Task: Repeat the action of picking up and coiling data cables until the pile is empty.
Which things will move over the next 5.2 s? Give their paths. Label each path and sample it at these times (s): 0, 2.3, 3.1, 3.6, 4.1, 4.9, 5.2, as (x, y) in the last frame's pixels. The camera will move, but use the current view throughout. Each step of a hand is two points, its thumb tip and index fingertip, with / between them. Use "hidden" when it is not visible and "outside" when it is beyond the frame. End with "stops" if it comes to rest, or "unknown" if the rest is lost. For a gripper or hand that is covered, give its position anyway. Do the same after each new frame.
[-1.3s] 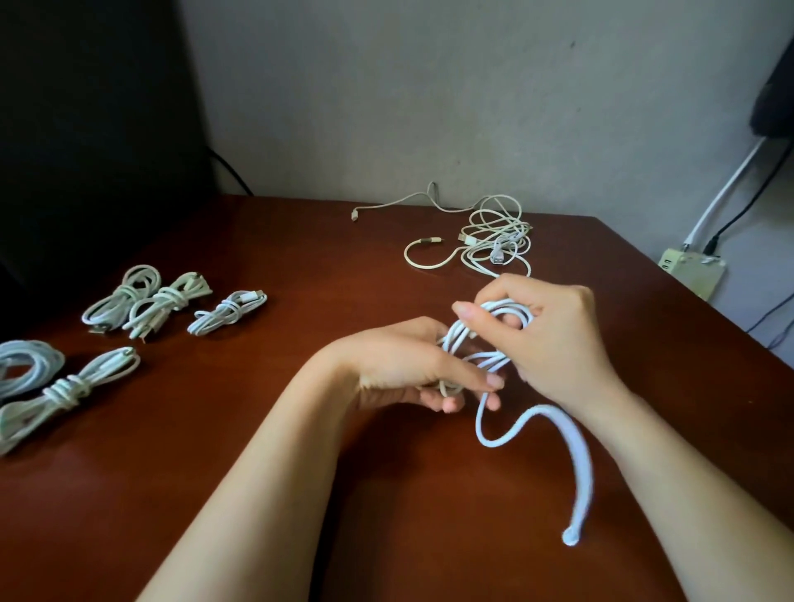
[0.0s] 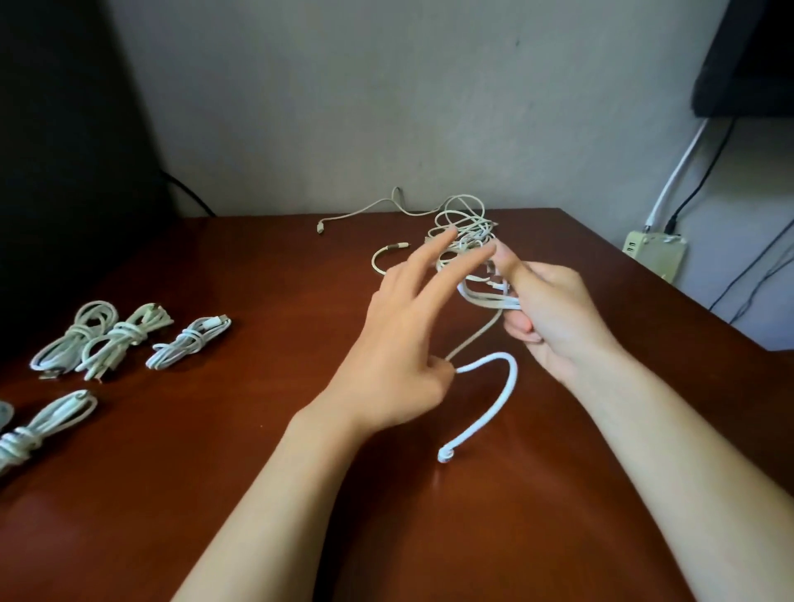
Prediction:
thick white charging cable: (494, 299) (456, 328) (370, 262) (339, 271) (360, 295) (475, 387) (455, 315)
left hand: (429, 362)/(491, 236) (468, 367)/(472, 363) (411, 268)/(398, 283) (368, 260)/(378, 287) (385, 293)/(361, 331) (485, 302)/(443, 394) (435, 259)/(481, 348)
right hand: (489, 240)/(488, 277) (405, 324)/(430, 324) (445, 279)/(431, 293) (420, 319)/(403, 322) (389, 376)/(419, 392) (478, 285)/(500, 293) (476, 270)/(494, 312)

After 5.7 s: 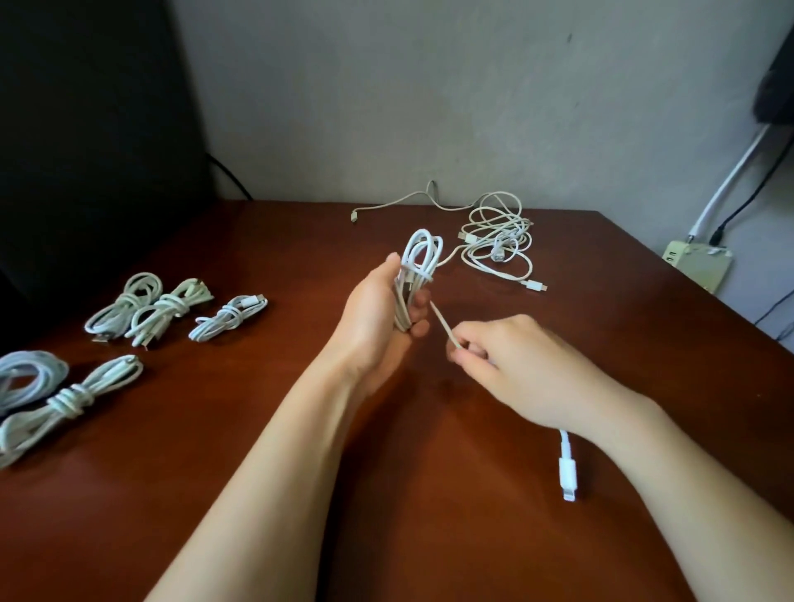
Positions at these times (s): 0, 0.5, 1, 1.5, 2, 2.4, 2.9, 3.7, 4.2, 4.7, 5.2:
thick white charging cable: (416, 273) (442, 294) (491, 353) (511, 290) (418, 247) (421, 279) (428, 266) (493, 353) (507, 309) (439, 265) (441, 266)
left hand: (398, 255)/(427, 270) (430, 280)/(425, 303) (482, 277)/(476, 346) (493, 261)/(520, 293) (441, 247)/(446, 260) (438, 278)/(442, 291) (433, 272)/(445, 280) (485, 293)/(483, 348) (488, 277)/(503, 245) (434, 263)/(453, 277) (440, 269)/(460, 282)
right hand: (446, 342)/(453, 361) (452, 349)/(474, 361) (491, 295)/(496, 299) (502, 269)/(488, 291) (459, 300)/(459, 316) (447, 330)/(468, 344) (453, 332)/(462, 346) (480, 319)/(487, 321) (495, 292)/(501, 293) (465, 299)/(466, 303) (456, 312)/(453, 298)

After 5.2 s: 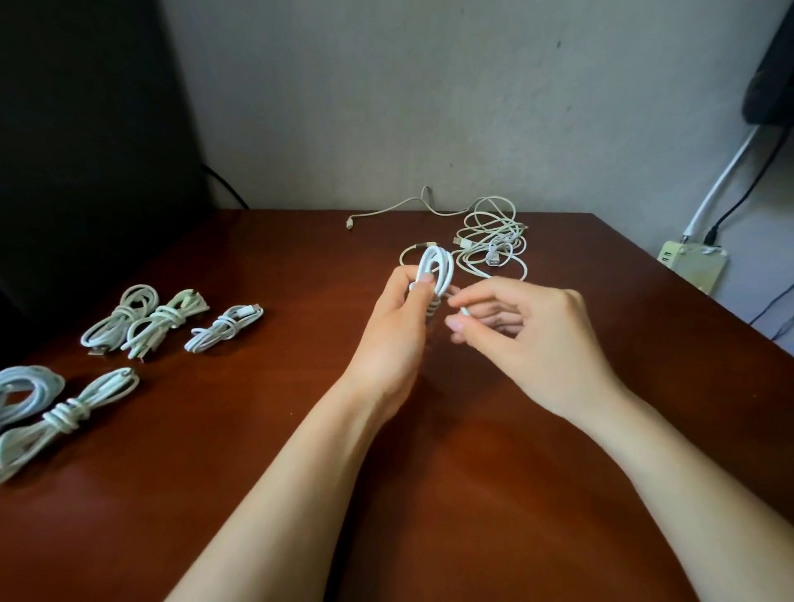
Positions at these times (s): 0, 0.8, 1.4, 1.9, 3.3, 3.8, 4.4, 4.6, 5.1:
thick white charging cable: (434, 273) (447, 279) (456, 279) (479, 276) (476, 293) (463, 304) (487, 298) (482, 299) (482, 293)
left hand: (433, 276)/(453, 289) (444, 268)/(454, 284) (447, 287)/(458, 283) (472, 285)/(477, 277) (473, 320)/(478, 263) (475, 315)/(460, 294) (484, 298)/(475, 285) (479, 299)/(496, 302) (486, 296)/(488, 291)
right hand: (450, 319)/(447, 305) (445, 323)/(463, 333) (464, 290)/(474, 325) (479, 279)/(485, 314) (460, 309)/(462, 248) (464, 303)/(459, 276) (499, 278)/(482, 256) (495, 276)/(479, 243) (491, 274)/(485, 249)

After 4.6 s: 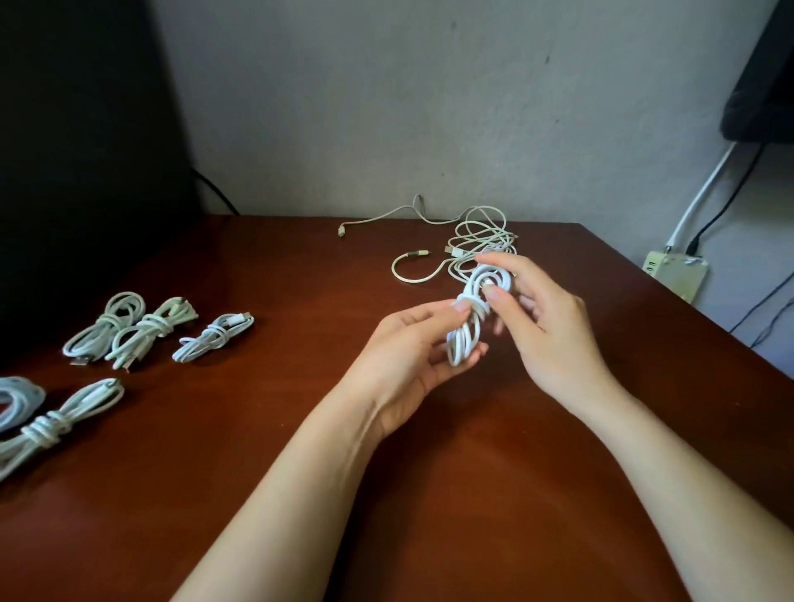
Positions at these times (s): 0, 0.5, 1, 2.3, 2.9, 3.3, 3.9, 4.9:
thick white charging cable: (474, 309) (474, 303) (470, 315) (151, 412) (140, 433) stops
thick cream USB cable: (464, 258) (464, 258) (464, 258) (464, 258) (464, 258) (464, 258) (466, 259) (422, 272)
left hand: (472, 309)/(488, 313) (479, 306)/(481, 301) (461, 327)/(459, 321) (132, 462)/(113, 413) (316, 316)/(302, 317) (445, 299)/(452, 296) (419, 314)/(433, 304) (407, 269)/(426, 291)
right hand: (487, 287)/(471, 254) (483, 285)/(477, 260) (481, 304)/(474, 283) (160, 410)/(168, 356) (321, 366)/(303, 320) (481, 314)/(470, 298) (430, 281)/(434, 265) (431, 331)/(422, 318)

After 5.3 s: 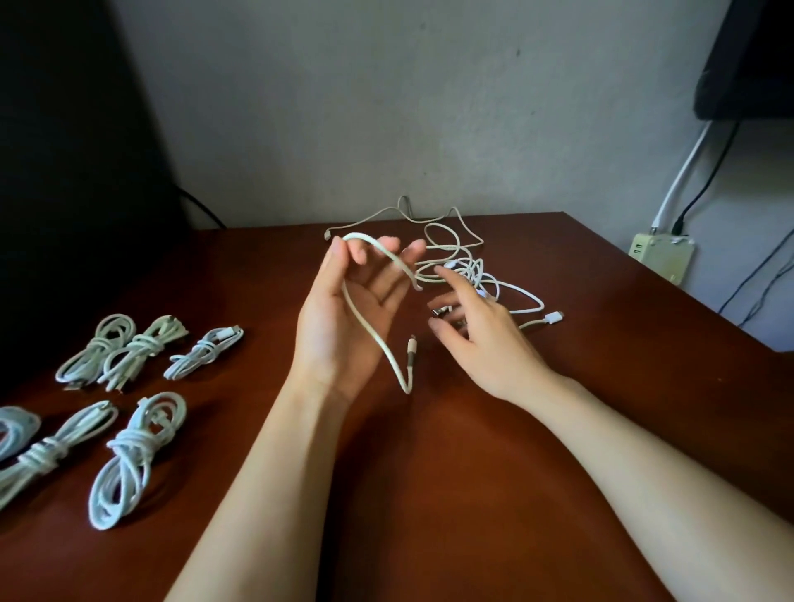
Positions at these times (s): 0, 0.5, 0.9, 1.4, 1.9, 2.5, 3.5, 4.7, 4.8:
thick cream USB cable: (387, 253) (420, 298) (475, 346) (393, 351) (388, 316) (399, 326) (386, 324) (440, 235) (419, 215)
short thin white USB cable: (469, 278) (469, 278) (469, 278) (469, 278) (454, 305) (443, 313) (459, 330) (470, 346) (470, 346)
left hand: (348, 236)/(362, 264) (445, 269)/(463, 294) (443, 285)/(459, 309) (402, 279)/(416, 300) (352, 242)/(360, 265) (359, 227)/(364, 253) (316, 278)/(342, 291) (430, 261)/(470, 258) (400, 245)/(441, 234)
right hand: (428, 317)/(428, 263) (446, 284)/(451, 265) (522, 233)/(538, 216) (390, 344)/(381, 331) (464, 297)/(457, 294) (511, 253)/(493, 251) (508, 271)/(497, 231) (482, 243)/(481, 232) (465, 251)/(468, 237)

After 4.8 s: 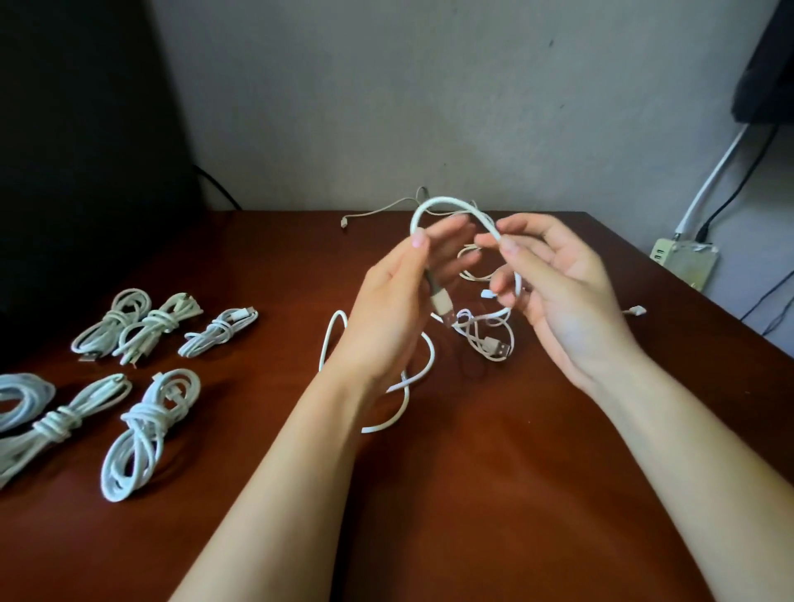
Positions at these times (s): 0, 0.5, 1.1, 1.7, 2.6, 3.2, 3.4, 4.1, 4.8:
thick cream USB cable: (447, 202) (397, 277) (419, 294) (439, 326) (463, 332) (463, 341) (467, 326) (460, 331) (467, 318)
left hand: (426, 232)/(469, 224) (326, 202)/(352, 167) (333, 223)/(354, 200) (449, 275)/(471, 302) (467, 353)/(496, 344) (477, 375)/(511, 353) (469, 371)/(505, 340) (456, 383)/(490, 349) (475, 316)/(508, 303)
right hand: (493, 242)/(497, 228) (423, 332)/(412, 329) (481, 271)/(481, 277) (444, 302)/(450, 306) (473, 271)/(484, 312) (464, 276)/(484, 306) (483, 264)/(496, 289) (462, 278)/(484, 297) (476, 262)/(494, 289)

